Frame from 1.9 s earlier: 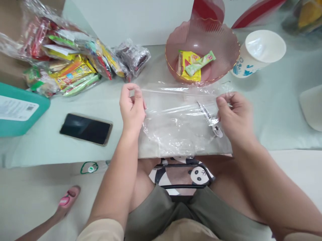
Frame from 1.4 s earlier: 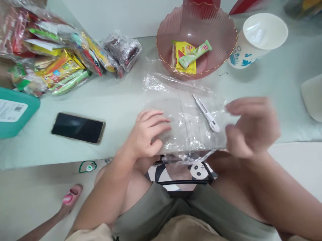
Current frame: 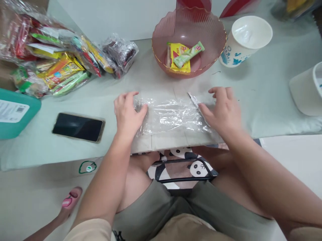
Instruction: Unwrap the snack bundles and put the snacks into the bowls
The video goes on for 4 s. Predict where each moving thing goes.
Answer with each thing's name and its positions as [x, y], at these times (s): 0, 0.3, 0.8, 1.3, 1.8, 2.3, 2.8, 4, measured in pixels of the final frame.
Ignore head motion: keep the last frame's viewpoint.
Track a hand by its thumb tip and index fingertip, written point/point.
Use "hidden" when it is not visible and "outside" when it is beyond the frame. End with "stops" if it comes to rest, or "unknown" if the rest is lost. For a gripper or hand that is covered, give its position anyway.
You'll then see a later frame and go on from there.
clear plastic wrap sheet: [174, 117] [174, 115] [175, 120] [175, 112] [181, 114] [179, 129] [186, 121] [282, 6]
left hand: [143, 106]/[140, 98] [142, 106]/[144, 99] [151, 127]/[148, 104] [173, 116]/[173, 111] [168, 112]/[166, 110] [164, 102]/[171, 95] [179, 112]/[172, 94] outside
right hand: [203, 104]/[208, 95] [185, 133]/[178, 125] [205, 112]/[195, 117] [202, 111]/[197, 99] [194, 109]/[191, 107] [203, 118]/[193, 121] [197, 112]/[203, 98] [251, 79]/[256, 73]

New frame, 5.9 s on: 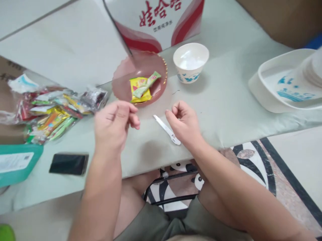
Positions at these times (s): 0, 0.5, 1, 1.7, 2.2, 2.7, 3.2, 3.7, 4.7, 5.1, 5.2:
white utility knife: [167, 130] [167, 130] [167, 130] [167, 130] [163, 128] [154, 136] [141, 138] [132, 143] [136, 144] [151, 140] [149, 143]
bundle of brown cocoa snack packets: [94, 100] [94, 100] [92, 99] [110, 131] [121, 127] [125, 127] [134, 126] [133, 126] [107, 123] [105, 129] [120, 135]
clear plastic wrap of the cocoa bundle: [94, 98] [94, 98] [92, 98] [110, 129] [122, 126] [126, 126] [135, 125] [134, 125] [108, 122] [106, 128] [121, 134]
left hand: [132, 99]/[136, 109] [105, 137]/[107, 136] [98, 137]/[99, 137] [108, 130]/[103, 121] [116, 127]/[113, 116] [127, 136]/[123, 123] [137, 138]/[137, 129] [138, 137]/[137, 129] [97, 129]/[98, 121] [97, 137]/[100, 125] [115, 143]/[121, 129]
right hand: [165, 113]/[175, 116] [119, 141]/[120, 142] [98, 107]/[93, 94] [114, 143]/[105, 126] [162, 129]/[166, 124] [152, 141]/[157, 139] [141, 132]/[144, 140] [131, 138]/[141, 144] [141, 145]/[148, 152] [158, 140]/[158, 137] [149, 143]/[148, 135]

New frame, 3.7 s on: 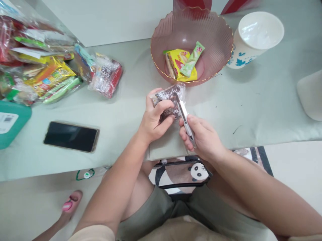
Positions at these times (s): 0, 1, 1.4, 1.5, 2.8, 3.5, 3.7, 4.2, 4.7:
white utility knife: [185, 120] [178, 123] [187, 123] [203, 125] [203, 125] [203, 125] [203, 125] [203, 125] [200, 121]
bundle of brown cocoa snack packets: [169, 102] [142, 90] [144, 96] [162, 108] [161, 102] [174, 131] [175, 133] [168, 132] [162, 129]
clear plastic wrap of the cocoa bundle: [170, 101] [143, 88] [145, 95] [163, 107] [165, 127] [162, 149] [165, 146] [163, 143] [154, 145]
left hand: [172, 117]/[173, 106] [131, 94]/[126, 84] [133, 105]/[132, 90] [156, 117]/[160, 102] [156, 102]/[151, 88] [175, 136]/[178, 100] [172, 145]/[181, 106] [165, 142]/[176, 103] [158, 134]/[169, 102]
right hand: [182, 114]/[180, 125] [180, 125]/[179, 135] [191, 125]/[187, 121] [188, 126]/[187, 116] [197, 136]/[194, 141] [209, 114]/[202, 118] [215, 103]/[209, 109] [217, 108]/[222, 93] [201, 123]/[199, 121]

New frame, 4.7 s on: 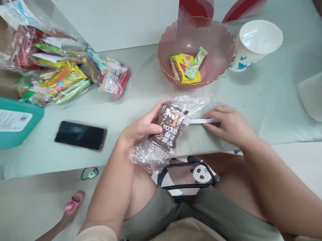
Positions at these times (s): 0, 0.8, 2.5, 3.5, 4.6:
white utility knife: [204, 121] [221, 110] stops
bundle of brown cocoa snack packets: [169, 127] [178, 138] hidden [174, 111] [169, 108]
clear plastic wrap of the cocoa bundle: [161, 142] [169, 146] [180, 124] [178, 127] [175, 119]
left hand: [166, 131]/[175, 102] [178, 146]/[188, 118] unknown
right hand: [205, 123]/[202, 121] [215, 103]/[214, 108] [203, 106]/[208, 115] [194, 124]/[192, 121] [186, 123]/[184, 126]

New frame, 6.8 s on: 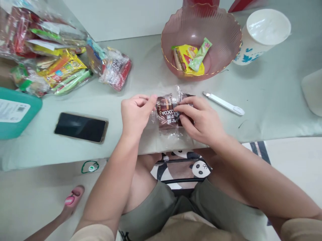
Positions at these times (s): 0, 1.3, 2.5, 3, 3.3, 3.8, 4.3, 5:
bundle of brown cocoa snack packets: [171, 111] [164, 114] [171, 114] [186, 110] [210, 103] [275, 65] [199, 30] [193, 52]
clear plastic wrap of the cocoa bundle: [170, 115] [151, 105] [160, 101] [162, 106] [168, 109] [175, 115] [172, 113] [173, 111]
left hand: [155, 95]/[153, 109] [156, 116]/[157, 106] [167, 110]/[167, 98] [157, 116]/[164, 101] [157, 120]/[159, 124] [156, 121]/[158, 126] [157, 123]/[157, 128] [159, 127]/[162, 130]
right hand: [181, 114]/[172, 112] [160, 119]/[171, 103] [167, 116]/[172, 106] [182, 112]/[185, 103] [205, 102]/[205, 93] [293, 44]/[251, 54] [193, 30]/[197, 28] [193, 117]/[190, 110]

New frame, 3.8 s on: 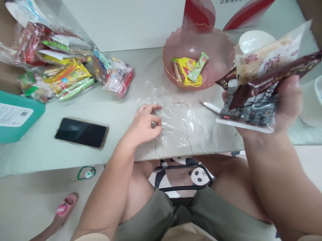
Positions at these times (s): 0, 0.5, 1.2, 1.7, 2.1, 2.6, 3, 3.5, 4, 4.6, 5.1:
bundle of brown cocoa snack packets: [264, 84] [198, 46] [193, 65] stops
clear plastic wrap of the cocoa bundle: [175, 122] [172, 121] [173, 118] [172, 126] [174, 128] [171, 119] [175, 127] [183, 126] [181, 134] [177, 125] [175, 126]
left hand: [156, 128]/[158, 132] [157, 129]/[157, 135] [159, 134]/[162, 137] [160, 114]/[160, 100] [161, 106]/[161, 111] [142, 90]/[148, 100] [147, 94]/[146, 93] [153, 116]/[152, 106] [161, 116]/[160, 118] [155, 98]/[153, 105] [137, 88]/[136, 100]
right hand: [277, 70]/[243, 72] [193, 47]/[196, 45] [192, 124]/[189, 118] [201, 116]/[192, 116] [204, 116]/[193, 115] [203, 108]/[210, 96] [199, 111]/[202, 109] [212, 102]/[216, 100] [201, 113]/[201, 109] [202, 112]/[208, 98] [208, 108]/[214, 99]

